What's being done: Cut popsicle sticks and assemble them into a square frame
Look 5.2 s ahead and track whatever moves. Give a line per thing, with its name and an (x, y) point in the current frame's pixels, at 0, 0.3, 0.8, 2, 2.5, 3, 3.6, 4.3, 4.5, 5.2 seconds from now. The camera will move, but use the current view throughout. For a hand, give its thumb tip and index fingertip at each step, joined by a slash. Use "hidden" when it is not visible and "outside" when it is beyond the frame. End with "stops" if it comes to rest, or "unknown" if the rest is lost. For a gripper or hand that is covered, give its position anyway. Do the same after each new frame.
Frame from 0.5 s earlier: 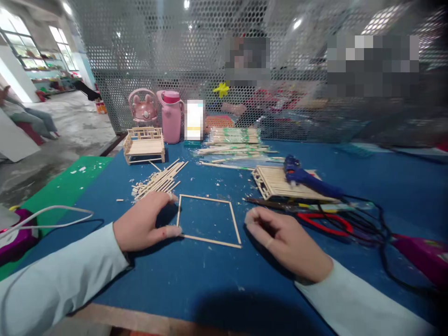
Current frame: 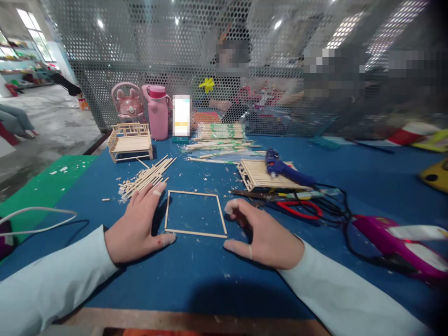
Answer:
left hand: (173, 234)/(167, 185) (173, 233)/(168, 187) (173, 235)/(170, 185) (175, 236)/(173, 186) (170, 238)/(167, 182) (170, 234)/(167, 182) (169, 226)/(166, 182) (154, 204)/(166, 183) stops
right hand: (228, 240)/(228, 215) (224, 242)/(223, 188) (218, 249)/(217, 181) (218, 239)/(217, 181) (225, 241)/(223, 182) (224, 236)/(221, 183) (278, 181)/(279, 172) (229, 214)/(220, 189) (229, 212)/(220, 187) (229, 214)/(217, 187)

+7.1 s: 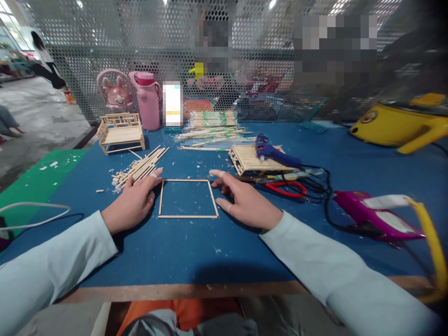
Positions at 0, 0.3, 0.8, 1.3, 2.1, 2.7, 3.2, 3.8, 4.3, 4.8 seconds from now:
short wooden stick: (214, 198) (214, 198) (214, 198) (214, 198) (214, 198) (212, 196) (205, 197) (199, 181) (213, 187) (177, 169)
blue-handled cutting pliers: (252, 195) (252, 195) (252, 195) (252, 195) (252, 195) (252, 195) (252, 195) (259, 202) (232, 141) (218, 164)
left hand: (152, 194)/(163, 172) (152, 195)/(164, 173) (151, 194)/(163, 170) (157, 194)/(163, 175) (161, 198)/(167, 193) (161, 200)/(169, 196) (199, 189)/(202, 195) (203, 181)/(206, 194) (217, 183)/(211, 206) (180, 171)/(188, 175)
right hand: (220, 200)/(209, 174) (220, 201)/(209, 174) (223, 203)/(209, 175) (329, 158)/(297, 169) (253, 196)/(262, 203) (216, 203)/(222, 211) (208, 210)/(212, 227) (275, 209)/(274, 216) (233, 191)/(226, 167) unknown

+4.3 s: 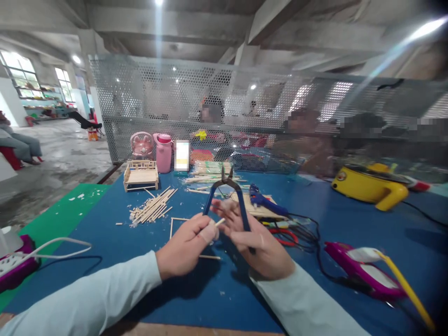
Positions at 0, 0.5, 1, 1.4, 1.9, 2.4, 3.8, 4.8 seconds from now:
short wooden stick: (216, 225) (188, 209) (189, 214) (190, 215) (190, 217) stops
blue-handled cutting pliers: (227, 196) (219, 209) (213, 218) (212, 220) (212, 224) (213, 224) (214, 227) (214, 230)
left hand: (218, 223)/(214, 241) (190, 210)/(196, 214) (194, 213)/(195, 224) (194, 216)/(199, 225) (195, 218)/(201, 226) (196, 220)/(203, 225) (196, 222)/(198, 234) (195, 221)/(200, 230)

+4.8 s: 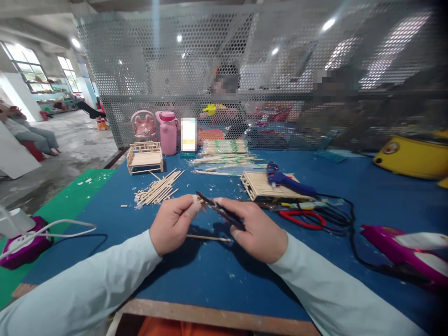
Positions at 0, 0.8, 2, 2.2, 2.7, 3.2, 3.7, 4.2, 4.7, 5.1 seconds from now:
short wooden stick: (197, 202) (223, 238) (241, 273) (232, 251) (228, 228) (220, 229) (205, 228) (208, 203) stops
blue-handled cutting pliers: (224, 213) (193, 180) (294, 252) (277, 231) (280, 235) (283, 239) (287, 243) (287, 243) hidden hidden
red and yellow scissors: (283, 213) (283, 213) (283, 213) (283, 213) (283, 213) (283, 213) (283, 211) (288, 194) (234, 193) (254, 212)
left hand: (200, 203)/(207, 213) (222, 242)/(227, 255) (237, 272)/(247, 275) (234, 256)/(242, 258) (231, 205)/(219, 196) (231, 205)/(223, 205) (221, 203)/(218, 209) (214, 199)/(214, 214) (219, 204)/(217, 224) (218, 211)/(223, 229)
right hand: (234, 228)/(207, 209) (204, 191)/(192, 188) (287, 261)/(295, 237) (273, 237)/(280, 217) (228, 217)/(238, 233) (220, 218)/(227, 234) (300, 223)/(293, 220) (312, 193)/(309, 201) (267, 207)/(244, 218) (230, 241)/(223, 197)

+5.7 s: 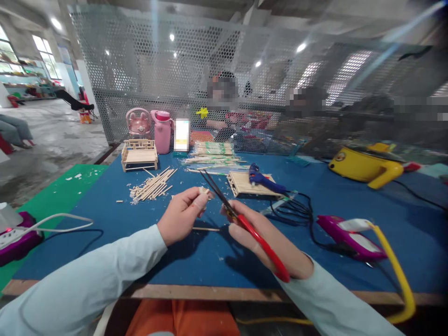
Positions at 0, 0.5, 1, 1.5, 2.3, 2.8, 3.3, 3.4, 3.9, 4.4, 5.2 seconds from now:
short wooden stick: (206, 195) (207, 198) (208, 200) (209, 199) hidden hidden hidden hidden (217, 211) (207, 205) (273, 261)
red and yellow scissors: (237, 216) (233, 217) (232, 221) (230, 218) (235, 222) (238, 227) (238, 228) (239, 228) (241, 232) (287, 268) (287, 223)
left hand: (209, 193)/(212, 203) (214, 197)/(211, 214) (213, 201)/(217, 213) (212, 199)/(212, 213) (216, 208)/(208, 226) (215, 216)/(214, 229) (219, 217)/(215, 230) (218, 216)/(215, 231) (216, 212)/(206, 229) (213, 208)/(208, 222) (289, 277)/(262, 255)
right hand: (225, 225)/(225, 217) (224, 232)/(218, 219) (221, 235)/(217, 218) (217, 222)/(220, 226) (216, 247)/(217, 210) (217, 255)/(221, 208) (221, 262)/(219, 210) (219, 260)/(219, 209) (225, 240)/(226, 227) (293, 278)/(287, 260) (285, 223)/(281, 217)

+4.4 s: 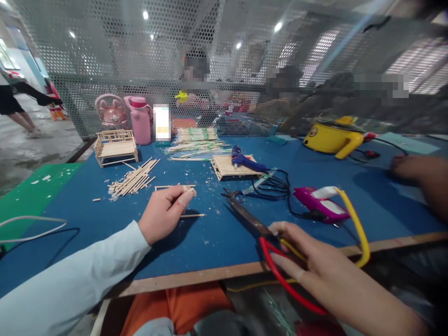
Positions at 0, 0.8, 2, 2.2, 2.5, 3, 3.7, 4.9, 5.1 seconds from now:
short wooden stick: (188, 189) (255, 234) (245, 223) (209, 199) (195, 181) (206, 195) (200, 201) stops
red and yellow scissors: (267, 239) (268, 198) (266, 191) (258, 188) (262, 190) stops
left hand: (193, 192)/(190, 207) (269, 247)/(245, 230) (247, 236)/(243, 220) (215, 202)/(216, 210) (203, 180)/(197, 194) (176, 199)/(170, 176) (171, 218)/(165, 184) (171, 220)/(165, 180) (161, 220)/(159, 176)
right hand: (273, 247)/(267, 232) (266, 198)/(262, 193) (254, 203)/(249, 201) (251, 188)/(247, 183) (197, 176)/(196, 184) (199, 177)/(206, 184) (196, 188)/(203, 194) (205, 221)/(195, 173) (204, 220)/(194, 171)

